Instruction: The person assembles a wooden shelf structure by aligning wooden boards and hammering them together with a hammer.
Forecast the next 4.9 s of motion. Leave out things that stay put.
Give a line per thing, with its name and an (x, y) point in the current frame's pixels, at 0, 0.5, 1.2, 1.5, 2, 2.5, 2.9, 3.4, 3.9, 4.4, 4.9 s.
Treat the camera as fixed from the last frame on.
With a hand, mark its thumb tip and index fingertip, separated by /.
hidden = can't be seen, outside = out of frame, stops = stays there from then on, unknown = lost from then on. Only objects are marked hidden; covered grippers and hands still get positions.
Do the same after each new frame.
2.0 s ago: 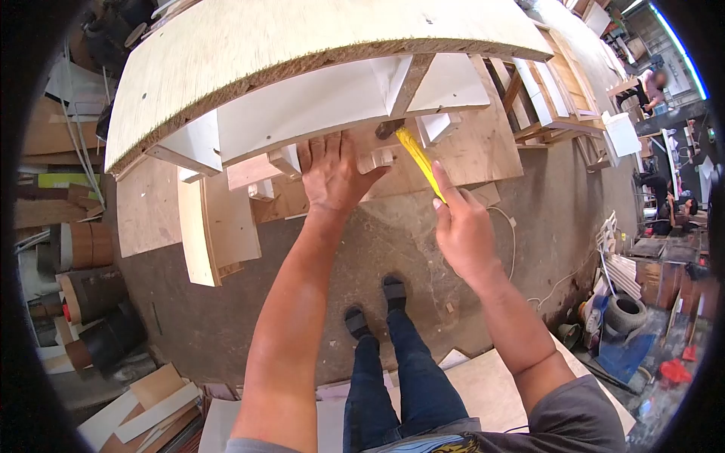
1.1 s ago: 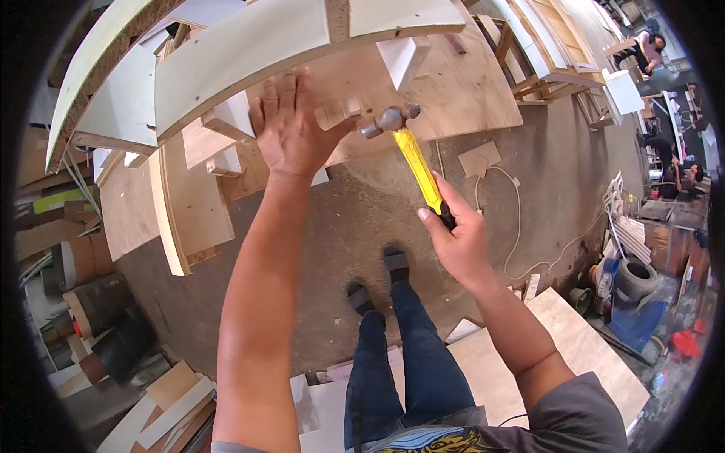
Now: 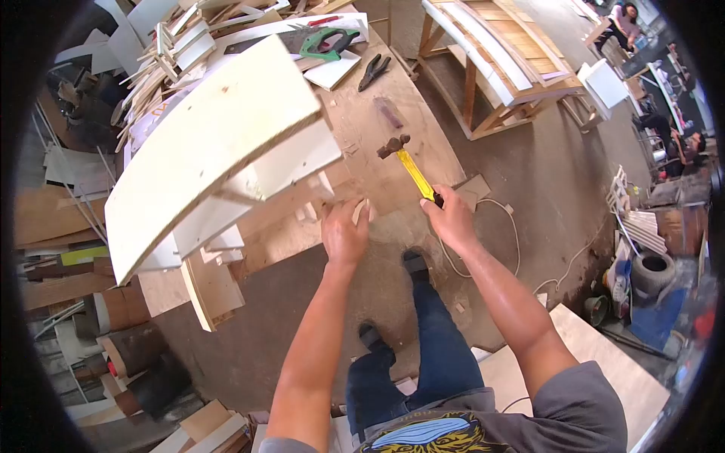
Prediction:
yellow-handled hammer: (417, 177) (404, 145) (412, 148) (412, 148) (412, 148) (412, 148) (412, 148) (409, 143) (410, 149) (395, 261) (350, 251)
left hand: (367, 206)/(360, 199) (355, 167)/(343, 158) (352, 176)/(342, 161) (357, 180)/(346, 170) (358, 208)/(349, 196) (358, 206)/(350, 192) (344, 249)/(340, 247) (285, 250)/(281, 247) (272, 179)/(256, 173) (284, 173)/(272, 171) (282, 175)/(275, 172)
right hand: (424, 200)/(431, 192) (419, 157)/(420, 145) (355, 155)/(355, 151) (355, 149)/(354, 147) (353, 157)/(354, 153) (364, 186)/(369, 185) (351, 233)/(358, 229) (424, 169)/(437, 158) (428, 178)/(436, 171) (413, 292)/(416, 286) (374, 288)/(374, 265)

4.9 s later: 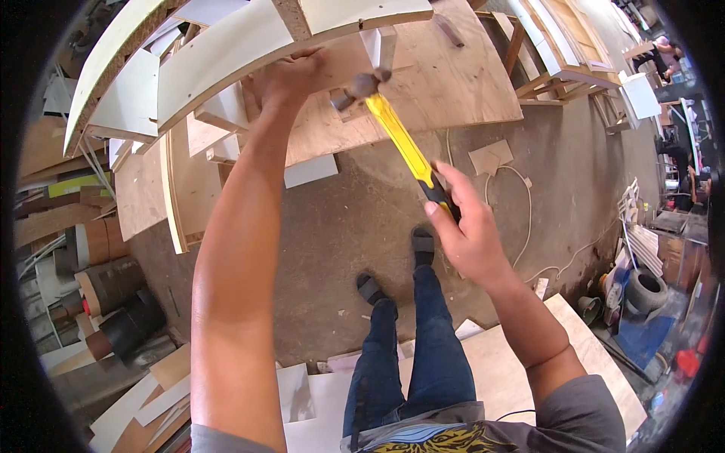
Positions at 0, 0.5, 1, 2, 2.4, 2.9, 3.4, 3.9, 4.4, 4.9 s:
yellow-handled hammer: (406, 147) (379, 80) (368, 78) (374, 71) (375, 70) (377, 69) (367, 71) stops
left hand: (324, 51)/(312, 51) (329, 51)/(314, 49) (331, 50)/(314, 45) (331, 49)/(315, 50) (334, 50)/(316, 49) (324, 81)/(299, 60) (321, 83)/(299, 62) (322, 85)/(299, 62) stops
right hand: (432, 203)/(436, 171) (398, 137)/(406, 95) (386, 128)/(389, 88) (403, 127)/(389, 81) (404, 118)/(392, 79) (406, 119)/(393, 80) (408, 129)/(380, 82) (408, 131)/(382, 85) (407, 130)/(382, 86) (398, 123)/(382, 85)

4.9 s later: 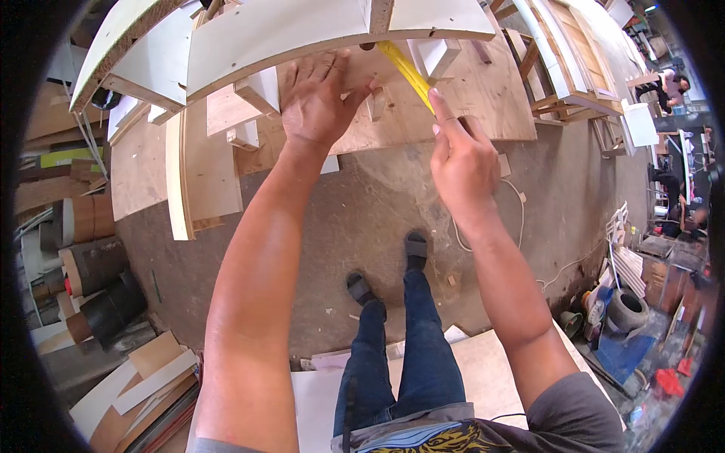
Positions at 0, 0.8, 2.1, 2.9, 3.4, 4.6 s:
yellow-handled hammer: (412, 76) (410, 68) (414, 62) (407, 58) (403, 56) (549, 44)
left hand: (366, 84)/(343, 51) (373, 83)/(344, 52) (371, 85)/(345, 52) (368, 84)/(347, 53) (368, 82)/(346, 53) (398, 127)/(381, 123)
right hand: (440, 132)/(433, 93) (446, 130)/(436, 91) (448, 127)/(435, 85) (447, 138)/(431, 87) (442, 139)/(429, 85) (518, 112)/(522, 108)

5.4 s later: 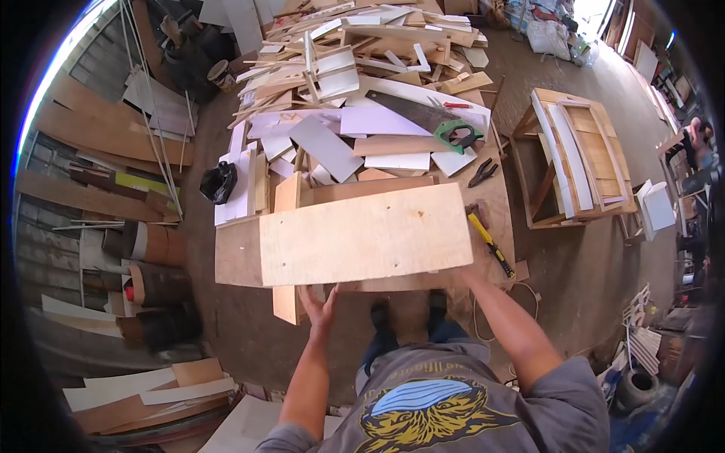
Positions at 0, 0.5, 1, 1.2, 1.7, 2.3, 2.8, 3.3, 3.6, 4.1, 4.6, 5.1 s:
wooden shelf structure: (366, 238) (380, 234) (378, 235) (378, 239) (373, 229) (382, 284) (387, 297) (388, 297) (387, 296) (388, 294) (386, 293) (373, 287)
left hand: (336, 287)/(306, 273) (318, 268)/(310, 264) (321, 255)/(314, 248) (319, 263)/(315, 258) (317, 277)/(320, 279) (330, 325)/(334, 328) (336, 333)/(340, 337) (340, 334)/(342, 340) (340, 334)/(342, 341) (329, 329)/(344, 330) (329, 346)/(337, 339) (312, 320)/(322, 317)
right hand: (441, 243)/(444, 233) (441, 229)/(447, 227) (451, 231)/(457, 230) (454, 231)/(459, 230) (458, 239)/(454, 232) (464, 308)/(462, 304) (456, 321)/(453, 318) (454, 315)/(452, 313) (455, 314)/(451, 315) (461, 309)/(452, 312) (471, 300)/(455, 311) (452, 297)/(466, 294)

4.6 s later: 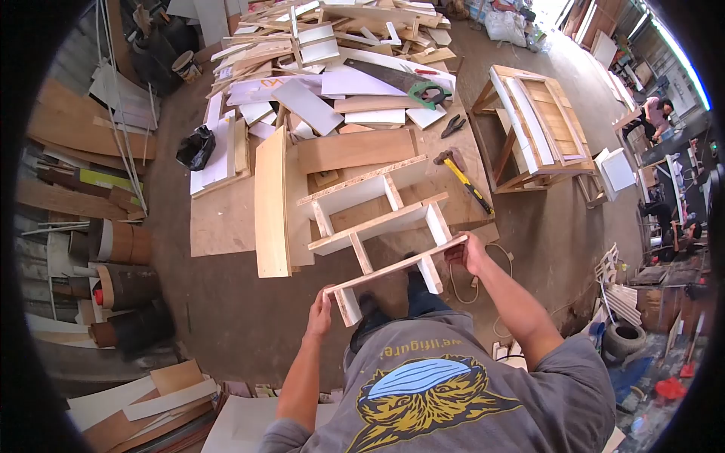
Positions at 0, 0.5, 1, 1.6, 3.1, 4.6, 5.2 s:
wooden shelf structure: (379, 228) (372, 211) (365, 186) (366, 185) (372, 201) stops
thin brown plywood board: (357, 149) (357, 149) (357, 149) (357, 149) (367, 142) (364, 163) (369, 153)
left hand: (326, 294)/(333, 287) (310, 259)/(319, 256) (291, 193)/(296, 186) (296, 189)/(300, 182) (358, 113)/(347, 123) (270, 180)/(268, 167) (268, 174)/(266, 165)
right hand: (461, 230)/(447, 243) (449, 213)/(459, 215) (439, 149)/(439, 165) (437, 152)/(436, 166) (394, 151)/(389, 128) (446, 182)/(450, 158) (444, 173)/(465, 134)

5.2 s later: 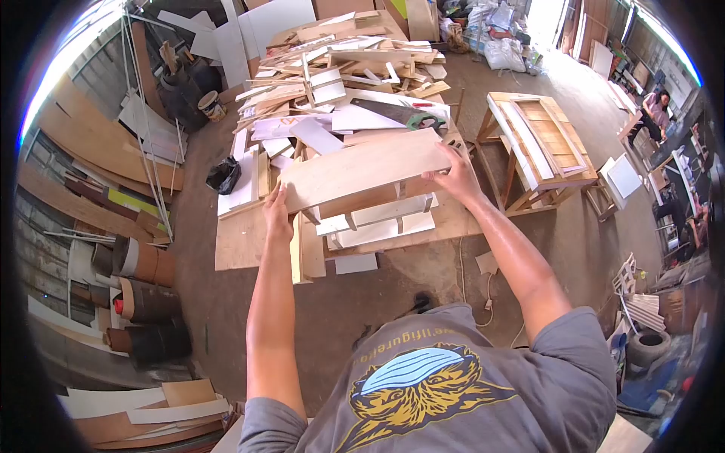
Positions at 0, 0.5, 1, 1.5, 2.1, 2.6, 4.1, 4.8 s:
thin brown plywood board: (362, 168) (373, 214) (362, 174) (362, 170) (367, 166) (365, 166) (368, 163) (348, 185)
left hand: (284, 186)/(283, 181) (286, 233)/(283, 224) (289, 191)/(280, 183) (283, 190)/(286, 183) (285, 184)/(291, 179) (285, 185)/(293, 180) (375, 182)/(366, 167) (455, 219)/(442, 212)
right hand: (422, 177)/(438, 145) (444, 221)/(456, 190) (426, 179)/(438, 156) (426, 174)/(439, 152) (447, 154)/(440, 158) (443, 153)/(447, 144) (440, 171)/(448, 156) (454, 200)/(453, 198)

